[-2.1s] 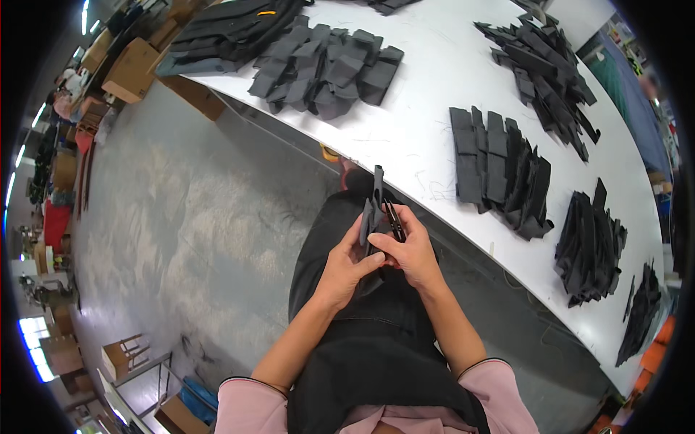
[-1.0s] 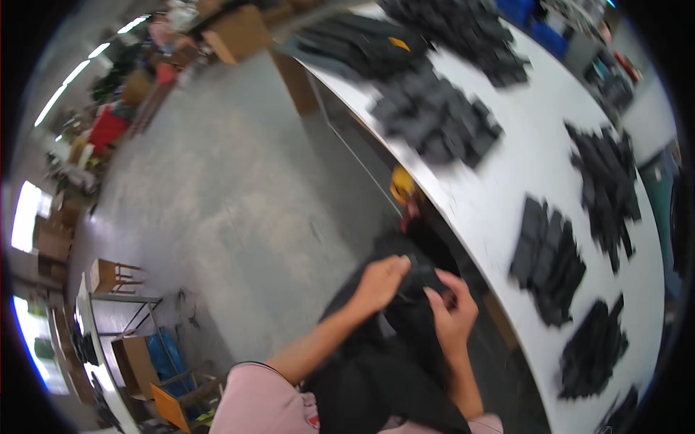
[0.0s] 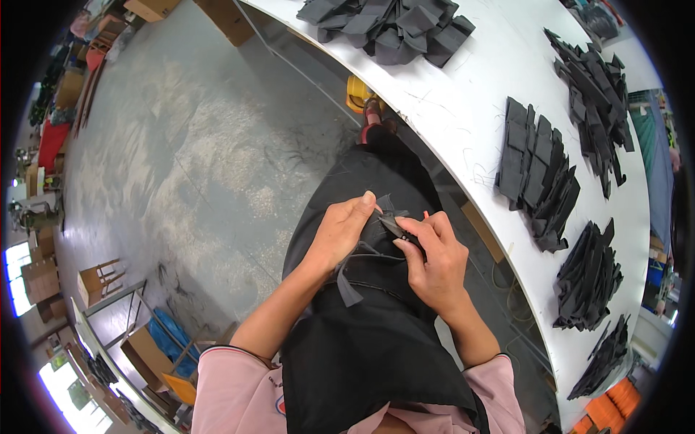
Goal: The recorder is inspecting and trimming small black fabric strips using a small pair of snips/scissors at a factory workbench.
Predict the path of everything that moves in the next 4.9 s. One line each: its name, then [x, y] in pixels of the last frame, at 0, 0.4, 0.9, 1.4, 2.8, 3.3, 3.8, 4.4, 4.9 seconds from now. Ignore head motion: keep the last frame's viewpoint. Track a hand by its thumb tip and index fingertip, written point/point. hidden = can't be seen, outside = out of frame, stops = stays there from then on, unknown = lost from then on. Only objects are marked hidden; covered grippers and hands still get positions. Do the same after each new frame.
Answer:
dark gray fabric strip: [372, 237] [369, 240] [365, 251] [362, 256] [382, 222] [368, 205] [369, 199] [376, 200] [364, 189]
black thread snips: [404, 233] [403, 237] [395, 239] [391, 245] [413, 243] [412, 248] [396, 244] [416, 219] [391, 256]
left hand: [370, 191]/[377, 218] [370, 194]/[377, 221] [379, 208]/[379, 235] [383, 212]/[379, 240] [384, 219]/[383, 203] [377, 237]/[369, 203] [380, 233]/[365, 200] [376, 209]/[369, 188] [344, 180]/[375, 176]
right hand: [400, 239]/[404, 220] [401, 240]/[402, 222] [409, 248]/[396, 239] [402, 255]/[390, 243] [403, 237]/[401, 230] [406, 254]/[414, 231] [402, 254]/[402, 235] [405, 228]/[416, 212] [384, 262]/[393, 246]

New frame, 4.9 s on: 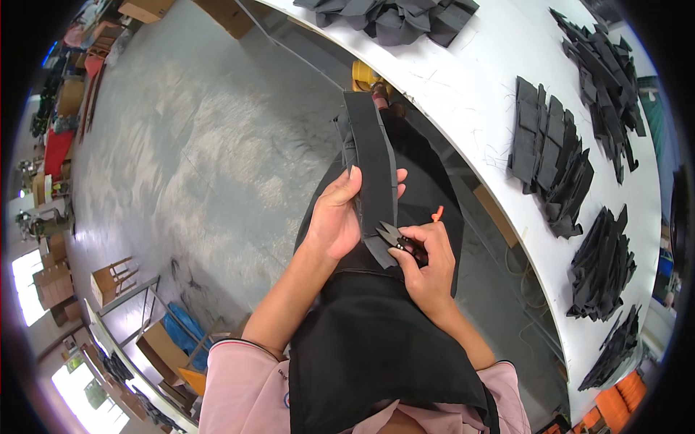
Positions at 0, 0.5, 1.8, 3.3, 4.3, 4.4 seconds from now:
dark gray fabric strip: [371, 174] [368, 180] [368, 174] [369, 189] [382, 207] [382, 207]
black thread snips: [402, 243] [388, 251] [391, 223] [412, 240] [413, 247] [416, 246]
left hand: [350, 165]/[383, 159] [348, 169]/[379, 161] [352, 179]/[381, 172] [350, 189]/[371, 184] [361, 197]/[382, 204] [361, 197]/[381, 205]
right hand: [395, 249]/[404, 233] [384, 255]/[391, 240] [388, 225]/[393, 208] [404, 245]/[413, 229] [409, 252]/[415, 239] [412, 252]/[418, 240]

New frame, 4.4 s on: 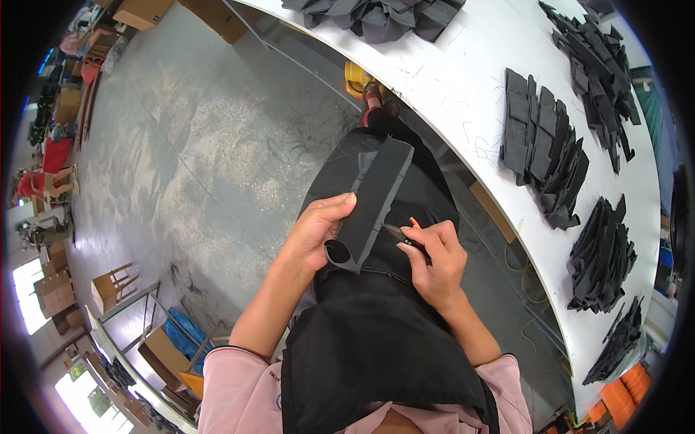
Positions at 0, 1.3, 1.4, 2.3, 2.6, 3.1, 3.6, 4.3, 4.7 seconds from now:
dark gray fabric strip: [372, 202] [350, 194] [353, 194] [375, 187] [368, 204] [369, 206] [370, 209] [381, 216] [381, 238]
black thread snips: [407, 240] [363, 241] [362, 242] [379, 233] [395, 242] [416, 210] [418, 218] [398, 212] [437, 197]
left hand: [350, 193]/[371, 200] [357, 202]/[350, 221] [357, 194]/[352, 221] [359, 193]/[381, 210] [366, 194]/[389, 179] [376, 206]/[380, 206] [379, 214]/[378, 207] [390, 225]/[389, 211] [386, 219]/[398, 195]
right hand: [403, 246]/[409, 233] [364, 244]/[366, 228] [363, 246]/[362, 231] [365, 240]/[377, 205] [366, 248]/[367, 218] [408, 215]/[413, 195] [414, 223]/[419, 206] [400, 218]/[402, 199] [407, 204]/[409, 197]

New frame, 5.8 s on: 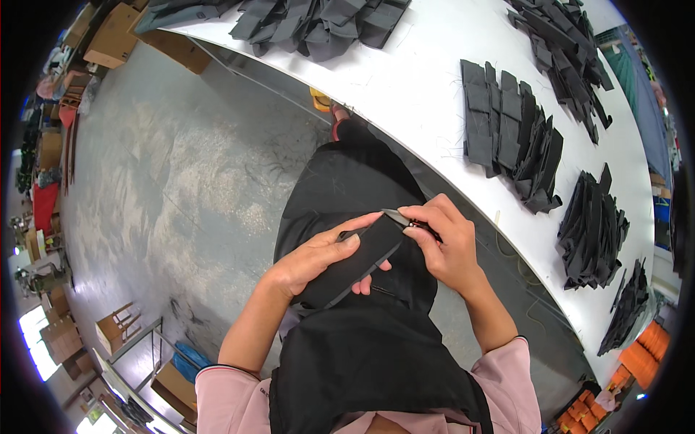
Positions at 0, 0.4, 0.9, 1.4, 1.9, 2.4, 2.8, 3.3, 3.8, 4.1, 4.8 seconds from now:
dark gray fabric strip: [354, 261] [355, 264] [349, 261] [350, 220] [357, 222] [350, 228] [348, 229] [351, 230] [353, 228] [355, 229] [364, 234]
black thread snips: [409, 222] [410, 227] [409, 221] [404, 220] [403, 175] [384, 213] [388, 220] [374, 216] [373, 222] [378, 224] [382, 223]
left hand: [362, 235]/[380, 217] [362, 240]/[381, 222] [370, 250]/[381, 220] [351, 238]/[352, 202] [359, 236]/[362, 202] [357, 217]/[366, 216] [356, 219]/[365, 215] [362, 226]/[370, 218] [363, 228]/[371, 220] [361, 229]/[367, 217] [370, 237]/[376, 232]
right hand: [411, 231]/[408, 211] [409, 235]/[402, 222] [406, 233]/[400, 219] [404, 225]/[405, 212] [384, 179]/[388, 181] [384, 216]/[389, 201] [386, 223]/[390, 208] [375, 221]/[378, 206] [375, 226]/[379, 208] [380, 232]/[381, 213] [387, 230]/[385, 212]

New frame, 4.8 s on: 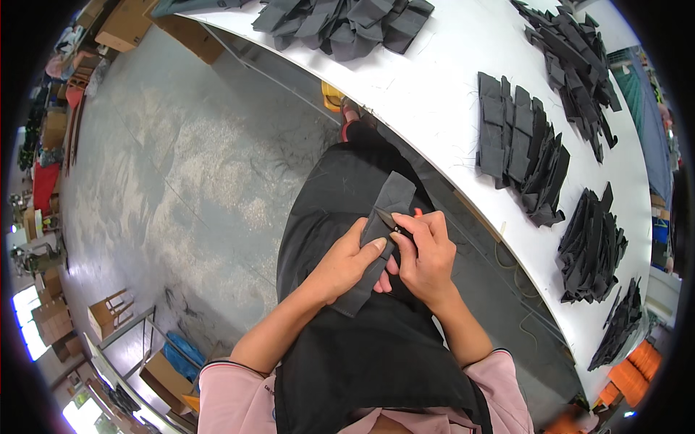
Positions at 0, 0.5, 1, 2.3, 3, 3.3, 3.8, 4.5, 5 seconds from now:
dark gray fabric strip: [376, 235] [375, 228] [369, 227] [368, 219] [364, 220] [366, 222] [360, 227] [362, 217] [357, 218]
black thread snips: [395, 226] [389, 258] [394, 208] [373, 241] [376, 243] [381, 247] [391, 241] [386, 245] [392, 247]
left hand: [383, 239]/[387, 234] [380, 237]/[381, 222] [375, 241]/[377, 226] [363, 242]/[360, 227] [354, 242]/[352, 224] [358, 246]/[355, 229] [362, 237]/[365, 230] [362, 224]/[368, 214] [353, 217]/[366, 216]
right hand: [399, 233]/[400, 215] [390, 246]/[386, 236] [382, 212]/[377, 203] [376, 248]/[381, 234] [378, 253]/[385, 241] [383, 254]/[388, 243] [388, 246]/[391, 235] [387, 248]/[390, 234] [393, 252]/[399, 238]

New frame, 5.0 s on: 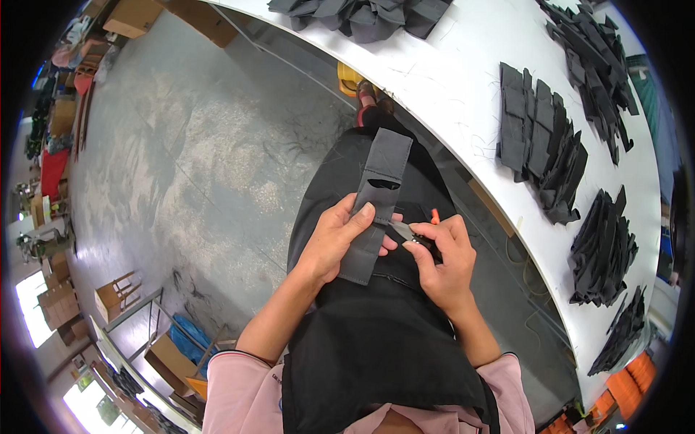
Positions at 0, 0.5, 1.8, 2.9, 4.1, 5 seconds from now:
dark gray fabric strip: [376, 204] [378, 204] [383, 212] [383, 216] [391, 217] [388, 221]
black thread snips: [410, 235] [438, 218] [422, 210] [412, 215] [418, 213] [412, 212]
left hand: [372, 202]/[384, 203] [373, 210]/[382, 198] [381, 223]/[380, 197] [381, 229]/[382, 201] [386, 232]/[386, 204] [387, 236]/[380, 200]
right hand: [411, 241]/[418, 227] [432, 222]/[442, 206] [422, 217]/[432, 204] [411, 219]/[419, 207] [418, 217]/[426, 206] [412, 218]/[417, 205]

